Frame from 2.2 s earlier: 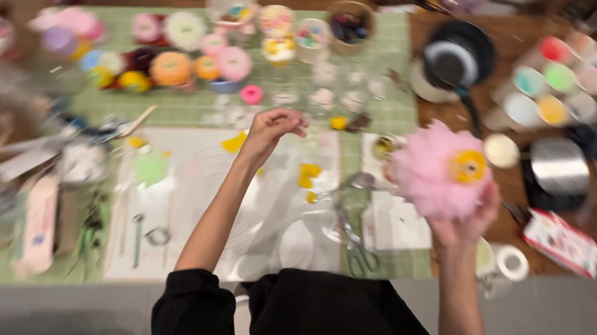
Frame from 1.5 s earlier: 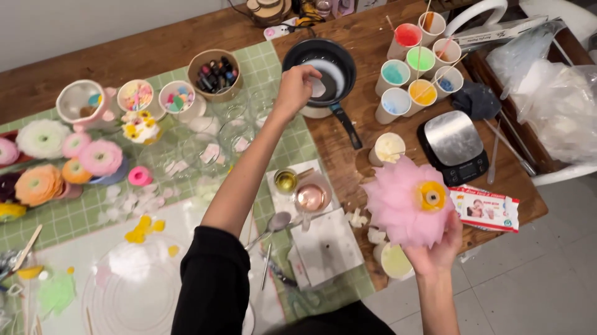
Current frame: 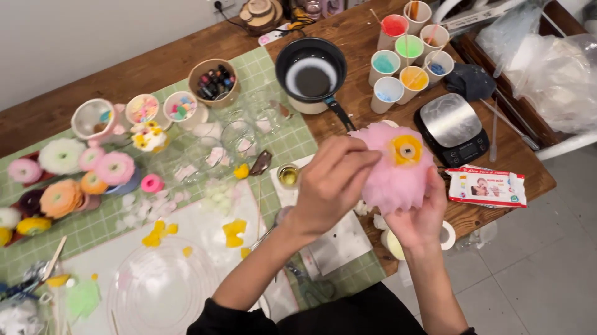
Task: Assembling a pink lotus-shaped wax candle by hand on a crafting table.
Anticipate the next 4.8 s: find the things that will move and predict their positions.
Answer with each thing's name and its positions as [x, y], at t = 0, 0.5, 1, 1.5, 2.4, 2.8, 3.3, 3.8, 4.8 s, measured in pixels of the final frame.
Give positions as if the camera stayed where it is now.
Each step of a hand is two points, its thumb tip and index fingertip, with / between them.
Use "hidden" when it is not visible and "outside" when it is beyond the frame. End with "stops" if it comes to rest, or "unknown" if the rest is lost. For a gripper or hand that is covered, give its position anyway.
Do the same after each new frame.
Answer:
pink lotus wax candle: [392, 167] [366, 205] [362, 208] [363, 211] [361, 215] [359, 220] [359, 223] [355, 219] [349, 220]
left hand: [366, 161]/[371, 152] [363, 250]/[370, 234] [351, 257]/[361, 240] [342, 228]/[352, 221] [348, 243]/[341, 227] [352, 239]/[354, 224] [348, 234]/[347, 223] [342, 239]/[343, 226] [344, 249]/[333, 230]
right hand: [434, 169]/[403, 145] [410, 210]/[382, 187] [404, 213]/[374, 190] [401, 211]/[370, 186] [396, 213]/[365, 189] [395, 214]/[363, 190] [392, 217]/[358, 190] [390, 216]/[358, 192] [376, 215]/[350, 196]

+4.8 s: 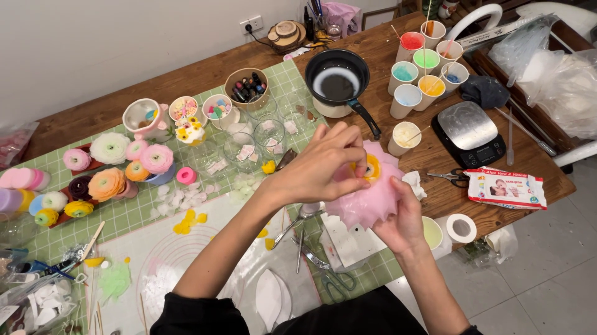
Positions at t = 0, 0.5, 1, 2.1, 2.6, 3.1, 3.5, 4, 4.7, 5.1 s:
pink lotus wax candle: [368, 186] [369, 184] [370, 182] [399, 166] [398, 168] [397, 168] [392, 168] [394, 168] [394, 169] [389, 168]
left hand: [364, 192]/[355, 176] [367, 190]/[356, 171] [365, 193]/[361, 171] [376, 183]/[367, 155] [374, 185]/[366, 163] [374, 180]/[369, 162] [381, 186]/[367, 159] [376, 188]/[380, 179] [375, 188]/[375, 168] [373, 188]/[373, 178]
right hand: [393, 178]/[369, 167] [396, 177]/[373, 164] [397, 178]/[374, 163] [422, 185]/[407, 160] [422, 186]/[407, 161] [421, 186]/[404, 163] [412, 188]/[399, 165] [409, 189]/[397, 168] [407, 186]/[396, 167] [398, 187]/[392, 166]

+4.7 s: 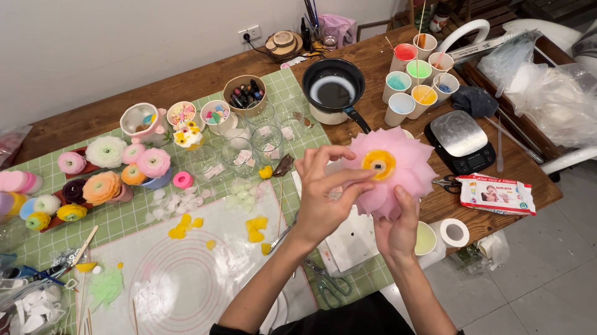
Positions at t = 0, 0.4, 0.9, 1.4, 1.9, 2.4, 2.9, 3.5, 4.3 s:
pink lotus wax candle: [388, 172] [383, 172] [388, 173] [396, 172] [373, 181] [355, 197] [352, 200] [356, 211] [361, 222]
left hand: [371, 189]/[371, 170] [369, 190]/[368, 180] [375, 186]/[369, 174] [371, 188]/[366, 158] [357, 192]/[355, 177] [357, 204]/[363, 163] [354, 217]/[361, 163] [350, 204]/[363, 169] [357, 196]/[358, 188]
right hand: [401, 189]/[390, 170] [392, 189]/[386, 170] [380, 194]/[391, 176] [382, 203]/[406, 181] [370, 206]/[384, 180] [380, 195]/[361, 181] [384, 189]/[357, 178] [392, 191]/[363, 185] [396, 199]/[365, 193]

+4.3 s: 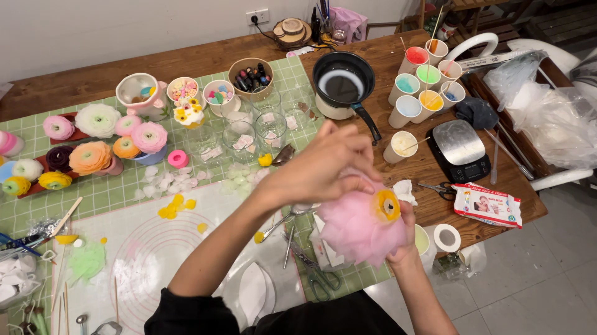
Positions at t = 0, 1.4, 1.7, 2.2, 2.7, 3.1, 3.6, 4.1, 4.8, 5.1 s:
pink lotus wax candle: [363, 220] [391, 216] [387, 217] [378, 220] [371, 208] [365, 206] [363, 208] [362, 202] [362, 159] [318, 116]
left hand: [371, 193]/[373, 184] [334, 163]/[322, 172] [355, 191]/[345, 186] [347, 196]/[350, 187] [308, 162]/[305, 163] [323, 181]/[341, 170] [327, 177]/[332, 174] [350, 206]/[352, 169] [346, 188]/[337, 156] [319, 161]/[310, 134]
right hand: [399, 201]/[370, 191] [434, 231]/[409, 205] [427, 234]/[402, 207] [419, 232]/[390, 206] [406, 217]/[382, 197] [399, 211]/[377, 193] [396, 212]/[375, 195] [391, 203]/[373, 190] [359, 176]/[384, 133] [295, 178]/[329, 73]

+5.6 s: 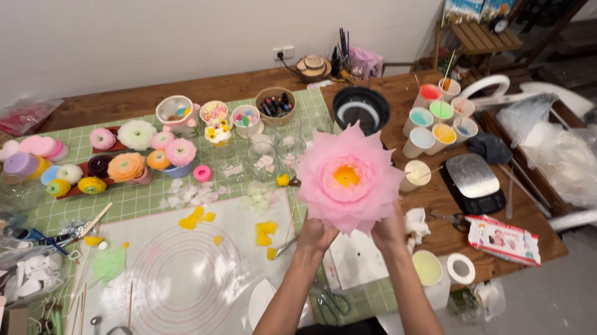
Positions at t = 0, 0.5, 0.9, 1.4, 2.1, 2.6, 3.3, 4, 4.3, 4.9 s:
pink lotus wax candle: [349, 177] [357, 197] [371, 203] [360, 217] [369, 225] [371, 226] [375, 223] [377, 214] stops
left hand: [322, 193]/[333, 177] [328, 205]/[340, 192] [333, 214]/[334, 193] [334, 197]/[348, 195] [348, 209]/[343, 214] [354, 211]/[350, 210] [359, 214]/[363, 214] [365, 232]/[365, 223] [361, 224]/[357, 224] [372, 228]/[368, 218]
right hand: [387, 185]/[382, 170] [367, 233]/[368, 200] [388, 236]/[375, 203] [378, 253]/[374, 222] [368, 243]/[373, 217] [367, 241]/[375, 216] [360, 236]/[370, 207] [358, 230]/[369, 202] [361, 228]/[368, 204] [352, 234]/[363, 207]

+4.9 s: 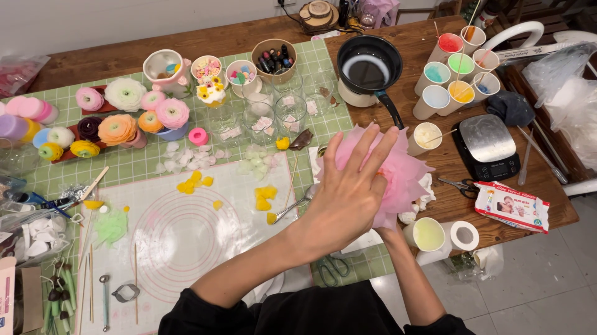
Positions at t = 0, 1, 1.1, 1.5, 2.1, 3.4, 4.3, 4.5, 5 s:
pink lotus wax candle: [382, 178] [386, 179] [387, 180] [381, 179] [358, 157] [333, 133] [373, 137] [360, 136] [350, 151]
left hand: [374, 194]/[370, 184] [359, 193]/[364, 191] [359, 194]/[362, 194] [350, 197]/[357, 195] [316, 137]/[325, 115] [298, 146]/[304, 133] [321, 158]/[324, 141] [310, 150]/[318, 136] [305, 144]/[313, 133]
right hand: [352, 197]/[366, 169] [363, 191]/[367, 173] [363, 192]/[367, 174] [366, 220]/[368, 202] [353, 171]/[355, 156] [360, 136]/[343, 136] [366, 140]/[353, 131] [372, 142]/[352, 132] [369, 146]/[346, 138]

